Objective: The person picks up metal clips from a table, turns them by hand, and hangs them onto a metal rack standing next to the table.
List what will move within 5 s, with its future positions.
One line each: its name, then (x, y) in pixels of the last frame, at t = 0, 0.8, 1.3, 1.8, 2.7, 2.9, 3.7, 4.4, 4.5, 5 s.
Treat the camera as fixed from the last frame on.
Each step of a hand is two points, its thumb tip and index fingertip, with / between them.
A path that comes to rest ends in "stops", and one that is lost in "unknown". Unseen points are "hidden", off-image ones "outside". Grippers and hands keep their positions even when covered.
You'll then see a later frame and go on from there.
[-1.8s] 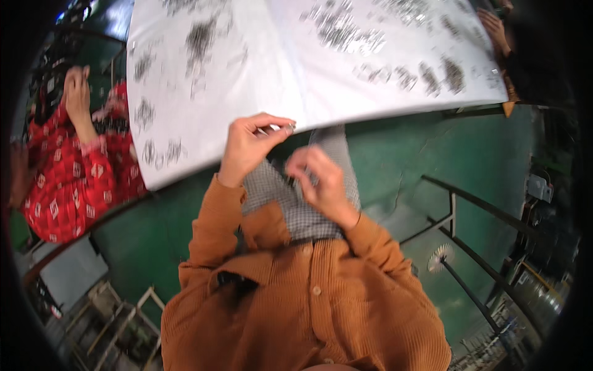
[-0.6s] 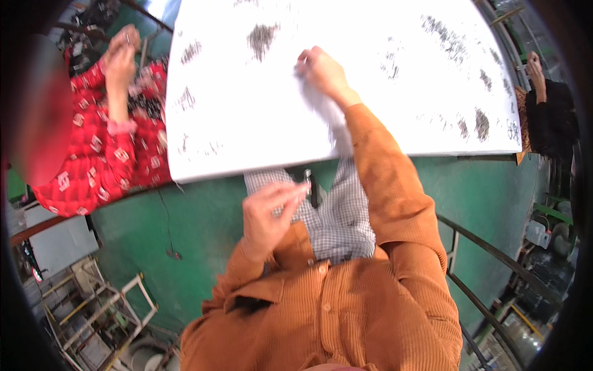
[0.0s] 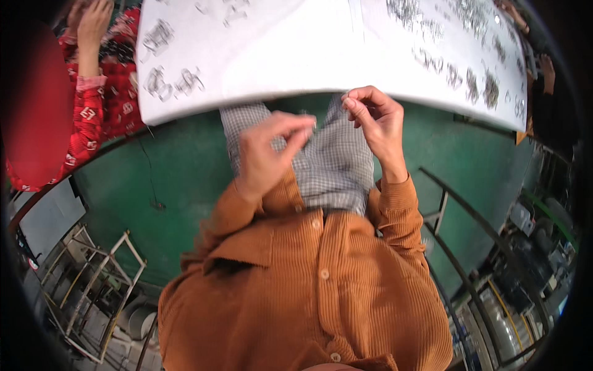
chain of linked metal clips and hooks: (310, 123) (324, 125) (346, 127) (330, 129) (303, 127) (299, 129) (300, 112) (308, 116) stops
handful of flat metal clips: (404, 11) (398, 8) (395, 6) (348, 7) stops
bent wire hook: hidden hidden hidden hidden hidden hidden hidden (263, 30) (285, 53) (319, 112)
left hand: (305, 131)/(312, 119) (312, 122)/(314, 115) (435, 43)/(442, 39) (302, 24)/(312, 17) (330, 44)/(321, 34) (327, 54)/(319, 46) (294, 116)/(297, 110) (303, 122)/(306, 115) (305, 124)/(307, 116) (307, 118)/(305, 110)
right hand: (346, 99)/(345, 100) (332, 131)/(339, 130) (345, 137)/(352, 135) (337, 132)/(342, 129) (310, 129)/(315, 128) (309, 128)/(315, 126) (308, 82)/(312, 69) (267, 33)/(264, 27) (294, 55)/(291, 50) (320, 116)/(322, 110)

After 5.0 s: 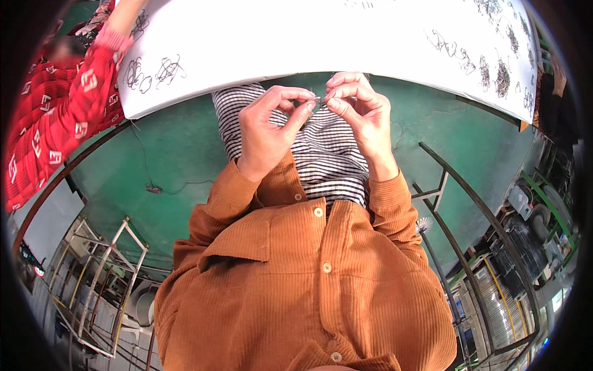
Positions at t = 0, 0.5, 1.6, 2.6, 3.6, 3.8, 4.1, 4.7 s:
chain of linked metal clips and hooks: (315, 101) (316, 100) (293, 96) (289, 98) (285, 110) (277, 115) (287, 114) (296, 114)
tangled wire hooks: hidden hidden hidden outside (479, 92) (497, 93) hidden hidden
left hand: (310, 105)/(309, 96) (289, 39)/(289, 30) (283, 92)/(290, 80) (284, 110)/(288, 97) (270, 116)/(278, 110) (268, 120)/(273, 115) (273, 127)/(278, 121) (291, 126)/(298, 118)
right hand: (326, 103)/(329, 96) (322, 103)/(325, 101) (297, 99)/(300, 93) outside (476, 99)/(480, 96) (499, 99)/(499, 96) (477, 32)/(476, 20) outside

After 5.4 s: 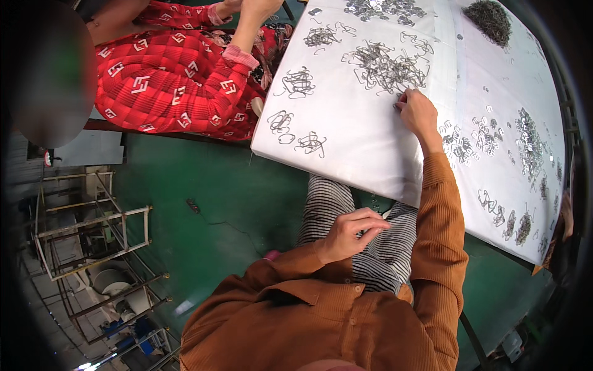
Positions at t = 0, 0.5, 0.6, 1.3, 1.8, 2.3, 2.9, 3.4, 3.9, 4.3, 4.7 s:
chain of linked metal clips and hooks: (385, 221) (388, 222) (389, 224) (382, 224) (397, 217) (401, 222) (402, 226) (395, 225) (386, 229) (390, 213) (392, 211)
bent wire hook: (397, 105) (451, 170) (488, 211) hidden hidden hidden hidden hidden hidden hidden hidden
bent wire hook: hidden hidden hidden hidden (408, 106) (414, 226) hidden hidden hidden hidden hidden
flat metal clip: hidden hidden hidden hidden hidden hidden hidden (421, 141) (391, 207) (391, 209) hidden
left hand: (379, 229)/(387, 225) (378, 223)/(384, 222) (379, 224)/(387, 223) (373, 228)/(381, 225) (388, 223)/(396, 219) (395, 223)/(401, 211) (397, 197)/(404, 191) (417, 150)/(417, 147) (387, 204)/(388, 199) (385, 212)/(387, 208) (387, 215)/(390, 211)
right hand: (398, 104)/(401, 101) (457, 180)/(458, 174) (489, 215)/(489, 212) (440, 112)/(438, 107) (417, 108)/(411, 106) (411, 229)/(413, 226) (404, 230)/(410, 230) (397, 230)/(402, 229) (392, 228)/(396, 229) (391, 218)/(395, 217) (413, 156)/(407, 140)

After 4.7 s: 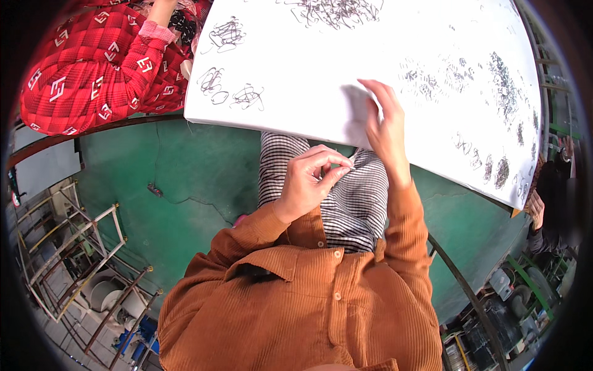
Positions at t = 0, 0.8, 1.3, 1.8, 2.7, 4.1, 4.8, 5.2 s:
chain of linked metal clips and hooks: (350, 165) (355, 162) (361, 167) (359, 165) (361, 177) (358, 179) (354, 178) (348, 171)
small cluster of wire hooks: hidden (344, 38) (320, 62) (320, 63) (334, 68) (335, 94) (324, 98) (324, 98)
bent wire hook: hidden hidden hidden hidden (337, 51) (337, 51) (335, 52) (369, 133)
left hand: (345, 170)/(349, 166) (348, 166)/(352, 161) (354, 170)/(360, 166) (353, 167)/(358, 163) (355, 178)/(361, 174) (351, 182)/(357, 179) (350, 182)/(355, 179) (340, 173)/(344, 167)
right hand: (370, 101)/(360, 83) (357, 32)/(356, 30) (323, 50)/(318, 47) (340, 59)/(336, 58) (348, 68)/(351, 67) (350, 85)/(348, 78) (345, 49)/(344, 48) (372, 136)/(371, 132)

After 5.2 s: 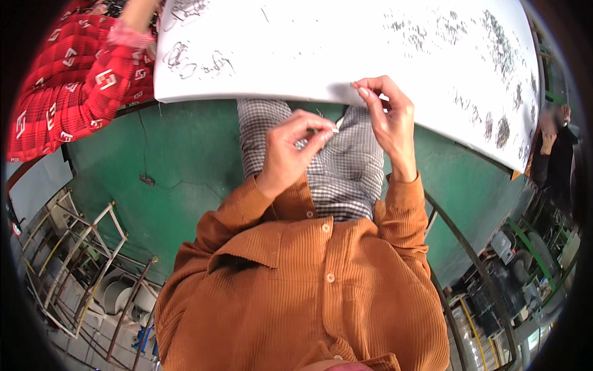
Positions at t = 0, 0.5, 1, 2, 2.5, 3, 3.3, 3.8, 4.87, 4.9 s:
chain of linked metal clips and hooks: (335, 130) (335, 129) (337, 140) (296, 126) (291, 124) (309, 131) (320, 130) (315, 135) (318, 139) (320, 139)
bent wire hook: (354, 85) (344, 130) hidden hidden hidden hidden hidden hidden hidden hidden
bent wire hook: hidden hidden hidden hidden hidden hidden hidden outside (340, 55) (345, 79)
left hand: (325, 133)/(329, 126) (328, 135)/(331, 126) (343, 61)/(351, 56) (291, 128)/(293, 113) (276, 134)/(280, 127) (308, 139)/(311, 132) (319, 140)/(324, 132) (311, 142)/(315, 135) (311, 146)/(316, 141) (312, 147)/(316, 140)
right hand: (358, 89)/(356, 85) (342, 132)/(347, 129) (340, 143)/(345, 142) (304, 134)/(305, 129) (327, 46)/(328, 42) outside outside outside (342, 50)/(340, 51) (344, 72)/(342, 73)

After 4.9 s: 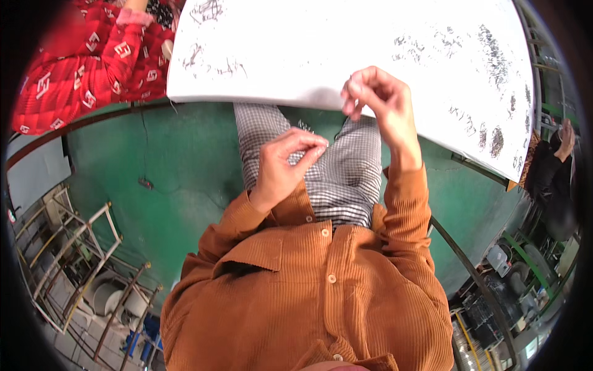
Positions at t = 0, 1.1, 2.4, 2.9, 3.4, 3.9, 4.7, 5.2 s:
chain of linked metal clips and hooks: (324, 143) (329, 144) (336, 120) (327, 127) (316, 130) (331, 126) (347, 129) (342, 137)
bent wire hook: (350, 86) (336, 142) hidden hidden hidden hidden hidden hidden
bent wire hook: (322, 26) (322, 26) (322, 26) (320, 14) (343, 125) (339, 129) hidden hidden
left hand: (317, 150)/(321, 143) (320, 147)/(324, 138) (329, 118)/(331, 108) (316, 131)/(322, 124) (308, 136)/(309, 125) (326, 135)/(323, 120) (331, 105)/(337, 97) (389, 69)/(394, 63)
right hand: (350, 81)/(347, 81) (337, 146)/(343, 143) (337, 125)/(342, 121) (324, 15)/(328, 11) (347, 122)/(347, 118) (333, 135)/(339, 129) (348, 136)/(353, 135) (347, 142)/(352, 140)

